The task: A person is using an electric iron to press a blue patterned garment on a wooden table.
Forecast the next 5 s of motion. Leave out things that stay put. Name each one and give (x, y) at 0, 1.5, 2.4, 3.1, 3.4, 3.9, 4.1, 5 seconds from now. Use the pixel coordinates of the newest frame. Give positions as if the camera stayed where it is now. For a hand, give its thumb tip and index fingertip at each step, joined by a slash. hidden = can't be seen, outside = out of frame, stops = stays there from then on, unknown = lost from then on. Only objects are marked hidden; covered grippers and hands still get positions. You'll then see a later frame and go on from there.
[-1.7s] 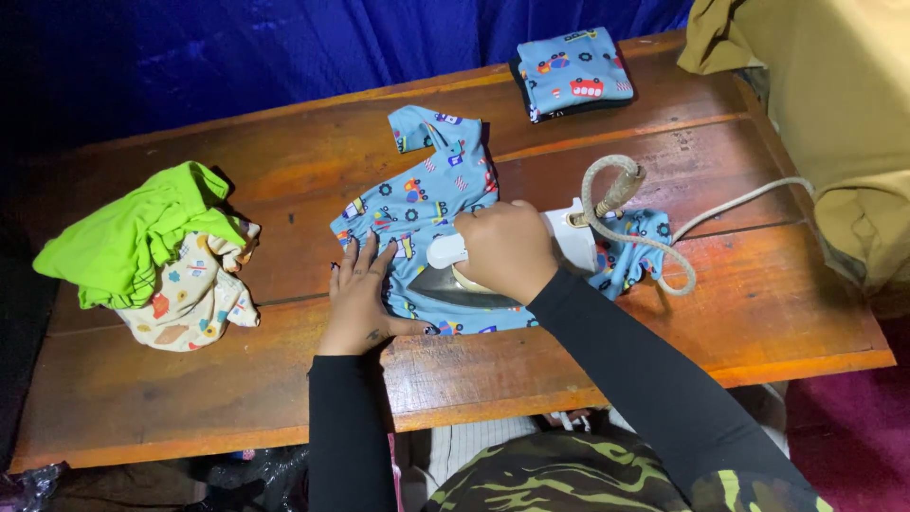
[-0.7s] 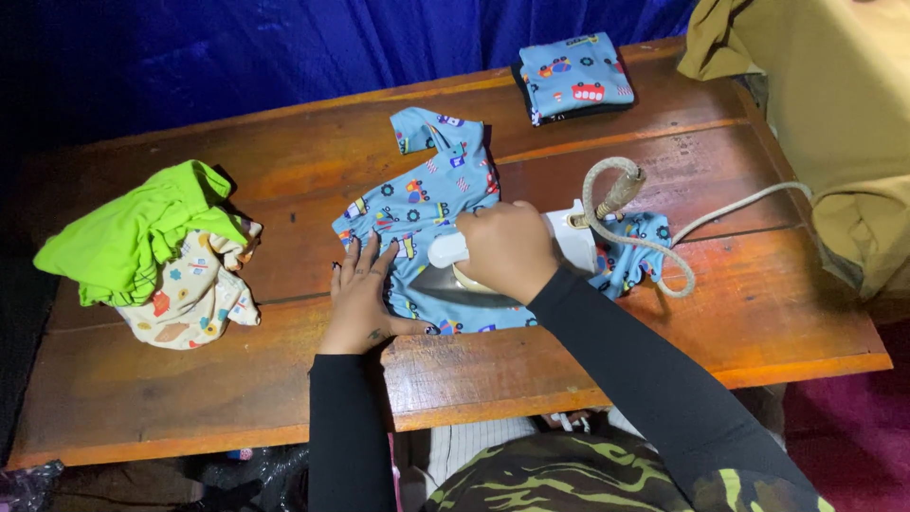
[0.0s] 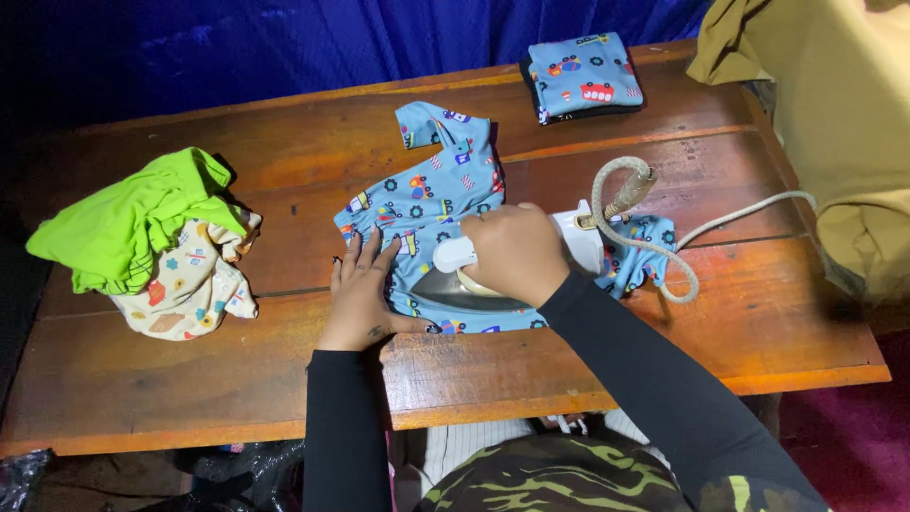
right hand: (469, 256)/(471, 235) (474, 250)/(474, 231) (480, 244)/(482, 227) (486, 254)/(484, 233) (488, 241)/(487, 221) (487, 245)/(489, 224) stops

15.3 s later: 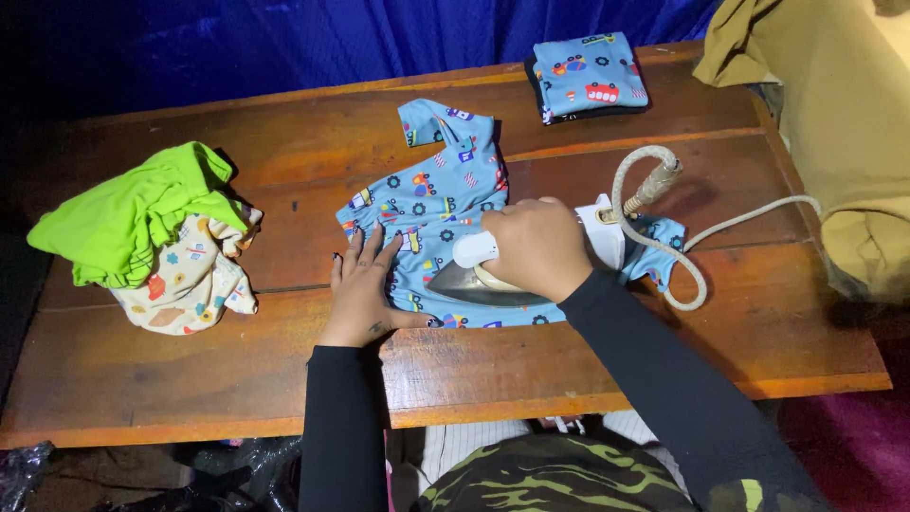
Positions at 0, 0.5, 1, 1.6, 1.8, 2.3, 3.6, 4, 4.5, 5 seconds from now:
white electric iron: (532, 260) (531, 260) (530, 259) (532, 259) (530, 261) (532, 260) (542, 261) (548, 261) (556, 262) (482, 272)
left hand: (437, 325)/(400, 238) (436, 325)/(400, 239) (437, 326)/(400, 238) (436, 326)/(401, 239) (439, 326)/(401, 240) (436, 327)/(399, 239) (436, 327)/(399, 240) (436, 327)/(399, 239) (411, 332)/(371, 247) (401, 323)/(363, 250)
right hand: (487, 251)/(489, 233) (489, 255)/(488, 232) (489, 247)/(487, 228) (487, 250)/(489, 230) (485, 254)/(488, 234) (491, 251)/(492, 233) (502, 245)/(505, 230) (506, 252)/(511, 234) (514, 245)/(530, 233) (442, 255)/(450, 239)

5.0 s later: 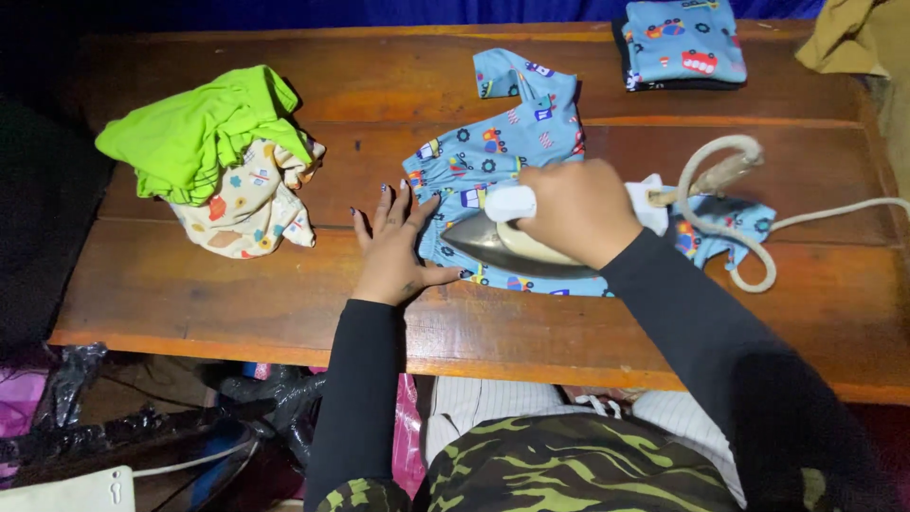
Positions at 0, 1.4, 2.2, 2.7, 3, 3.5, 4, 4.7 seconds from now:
white electric iron: (560, 233) (571, 228) (600, 233) (622, 230) (628, 231) (627, 235) (629, 231) (631, 225)
right hand: (522, 211)/(532, 195) (530, 210)/(529, 197) (560, 218)/(560, 202) (579, 206)/(585, 199) (584, 207)/(591, 197) (585, 216)/(590, 200) (585, 215)/(593, 199) (586, 203)/(600, 191)

